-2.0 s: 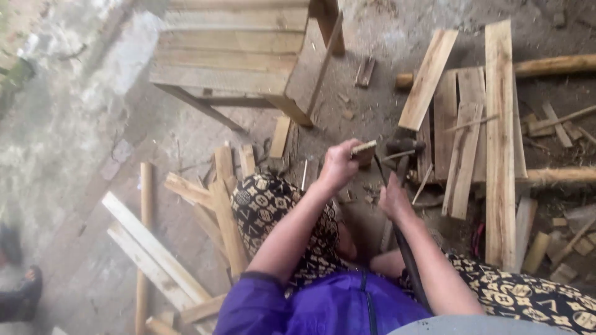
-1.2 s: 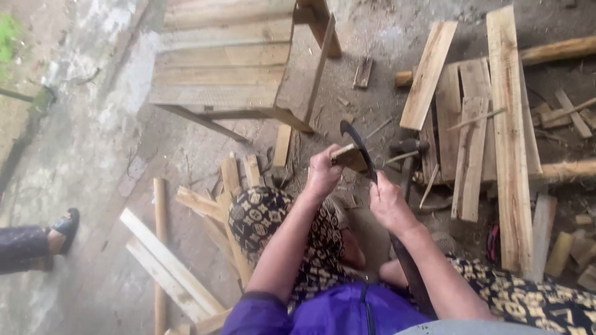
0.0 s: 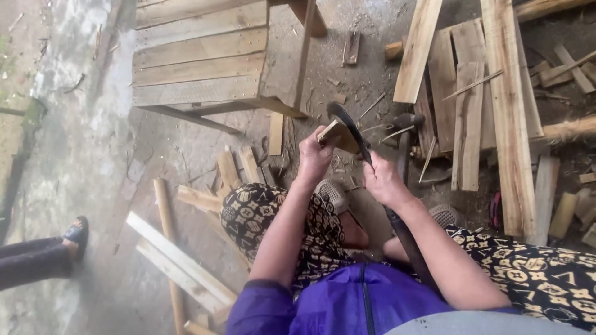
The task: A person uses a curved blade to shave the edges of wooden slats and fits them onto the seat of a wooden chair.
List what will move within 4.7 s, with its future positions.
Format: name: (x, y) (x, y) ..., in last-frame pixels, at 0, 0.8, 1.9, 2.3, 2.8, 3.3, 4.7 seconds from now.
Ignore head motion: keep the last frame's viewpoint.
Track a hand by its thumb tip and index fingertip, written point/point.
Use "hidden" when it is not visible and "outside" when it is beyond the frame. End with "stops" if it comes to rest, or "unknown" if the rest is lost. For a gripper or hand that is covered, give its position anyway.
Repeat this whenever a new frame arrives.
wooden slat with shaved edges: (339, 137) (343, 108) (337, 102) (299, 84) (186, 113) (222, 100) (257, 30)
curved blade with long black handle: (386, 200) (393, 180) (386, 186) (386, 191) (408, 185) (384, 185) (384, 185)
left hand: (340, 137)/(340, 133) (344, 105)/(346, 99) (336, 97)/(337, 90) (271, 48)/(277, 36) (57, 123)/(60, 101) (116, 130)/(119, 110) (261, 96)/(237, 79)
right hand: (368, 161)/(362, 161) (375, 143)/(371, 142) (368, 152)/(364, 151) (368, 165)/(357, 160) (397, 180)/(397, 175) (305, 122)/(291, 115) outside/(272, 0)

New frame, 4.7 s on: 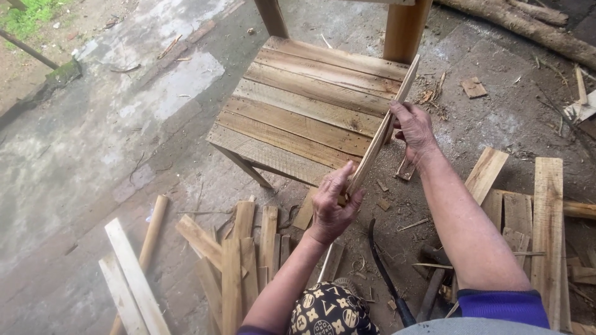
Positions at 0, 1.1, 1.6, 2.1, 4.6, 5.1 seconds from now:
wooden slat with shaved edges: (383, 128) (394, 129) (397, 129) (394, 127) (400, 126) (399, 122)
left hand: (365, 187)/(354, 164) (367, 199)/(350, 171) (366, 195)/(354, 176) (365, 196)/(357, 179) (374, 201)/(313, 173) (390, 174)/(360, 129)
right hand: (389, 100)/(395, 105) (404, 109)/(410, 107) (404, 108)/(406, 107) (403, 108)/(404, 105) (408, 103)/(411, 100) (407, 106)/(411, 100)

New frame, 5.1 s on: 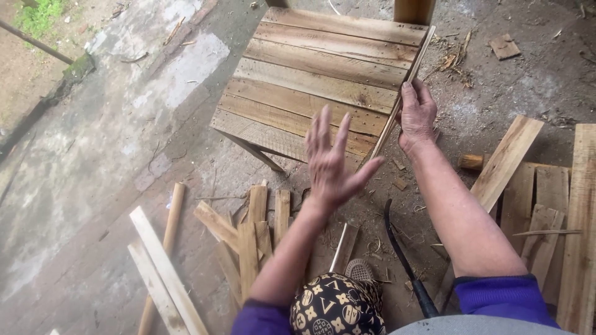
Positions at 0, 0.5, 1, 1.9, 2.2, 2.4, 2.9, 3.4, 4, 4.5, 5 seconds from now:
wooden slat with shaved edges: (399, 102) (394, 111) (395, 110) (395, 109) (399, 106) (400, 108) (398, 105) (402, 109) (397, 114) (390, 102) (387, 102)
left hand: (385, 162)/(351, 115) (389, 143)/(387, 96) (386, 143)/(388, 96) (387, 141)/(388, 95) (388, 143)/(392, 95) (388, 143)/(392, 96) (384, 141)/(387, 95) (385, 141)/(388, 95) (378, 143)/(381, 104) (387, 150)/(369, 103) (385, 146)/(364, 105)
right hand: (407, 84)/(411, 78) (403, 84)/(412, 78) (402, 82)/(414, 74) (405, 86)/(418, 75) (406, 86)/(419, 75) (409, 86)/(422, 77) (408, 91)/(419, 87) (399, 167)/(396, 159) (362, 169)/(373, 161) (362, 161)/(370, 150) (359, 157)/(369, 148)

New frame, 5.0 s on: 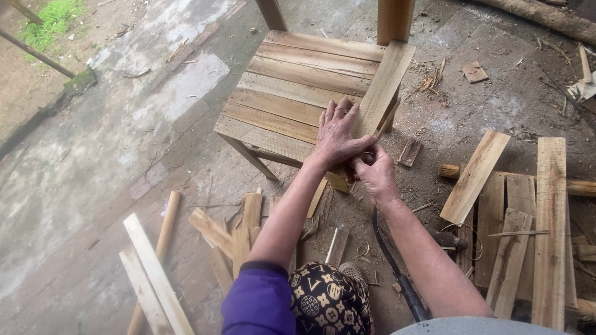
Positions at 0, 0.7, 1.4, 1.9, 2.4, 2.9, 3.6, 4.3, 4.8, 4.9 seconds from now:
wooden slat with shaved edges: (377, 104) (376, 99) (375, 101) (379, 98) (379, 104) (377, 107) (389, 97) stops
short wide pale slat: (475, 177) (475, 177) (475, 177) (475, 177) (475, 177) (475, 177) (471, 188) (510, 193) (495, 208) (495, 208)
long wide pale plank: (550, 242) (550, 242) (550, 242) (550, 242) (550, 242) (550, 242) (550, 242) (550, 242) (544, 247) (551, 257)
left hand: (376, 143)/(357, 108) (371, 142)/(357, 106) (373, 138)/(356, 104) (376, 136)/(359, 100) (372, 138)/(357, 103) (377, 142)/(349, 98) (333, 196)/(317, 168) (322, 242)/(318, 228) (328, 233)/(327, 215) (326, 231)/(325, 214)
right hand: (353, 154)/(361, 146) (357, 156)/(372, 141) (352, 156)/(369, 139) (378, 173)/(384, 162) (428, 225)/(430, 219) (444, 241)/(446, 235) (441, 223)/(466, 222) (504, 235)/(508, 233) (521, 280)/(553, 288) (527, 290)/(558, 300)

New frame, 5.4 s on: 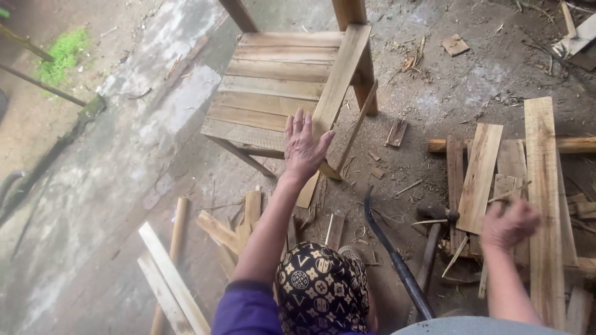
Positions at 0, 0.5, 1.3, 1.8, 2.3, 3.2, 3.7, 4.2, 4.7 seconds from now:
wooden slat with shaved edges: (336, 88) (341, 82) (343, 76) (355, 74) (352, 76) (348, 89) (341, 89) stops
left hand: (331, 132)/(309, 115) (327, 133)/(318, 108) (329, 134)/(321, 99) (337, 144)/(339, 105) (334, 140)/(332, 119) (290, 168)/(330, 156) (336, 153)/(298, 148) (344, 153)/(301, 150) (344, 151)/(298, 147)
right hand: (502, 201)/(509, 194) (332, 121)/(341, 107) (338, 115)/(349, 94) (334, 108)/(345, 97) (338, 108)/(344, 98) (340, 116)/(348, 104) (344, 119)/(350, 106) (346, 117)/(350, 105) (349, 117)/(350, 106)

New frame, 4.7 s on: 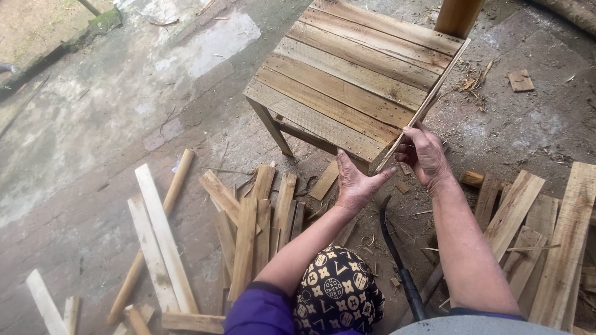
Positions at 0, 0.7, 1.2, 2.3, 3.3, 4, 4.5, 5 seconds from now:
wooden slat with shaved edges: (423, 105) (423, 104) (430, 101) (432, 129) (404, 129) (257, 145) (232, 218) (254, 245)
curved blade with long black handle: (402, 270) (402, 270) (402, 270) (402, 270) (402, 270) (423, 299) hidden hidden
left hand: (399, 168)/(343, 146) (390, 168)/(345, 148) (385, 162)/(346, 144) (373, 169)/(317, 139) (367, 215)/(366, 175) (300, 201)/(277, 179) (250, 254)/(242, 241) (256, 249)/(239, 229)
right hand: (406, 131)/(407, 118) (406, 130)/(410, 117) (406, 130)/(412, 116) (425, 146)/(422, 140) (383, 180)/(402, 155) (410, 309)/(417, 282) unknown

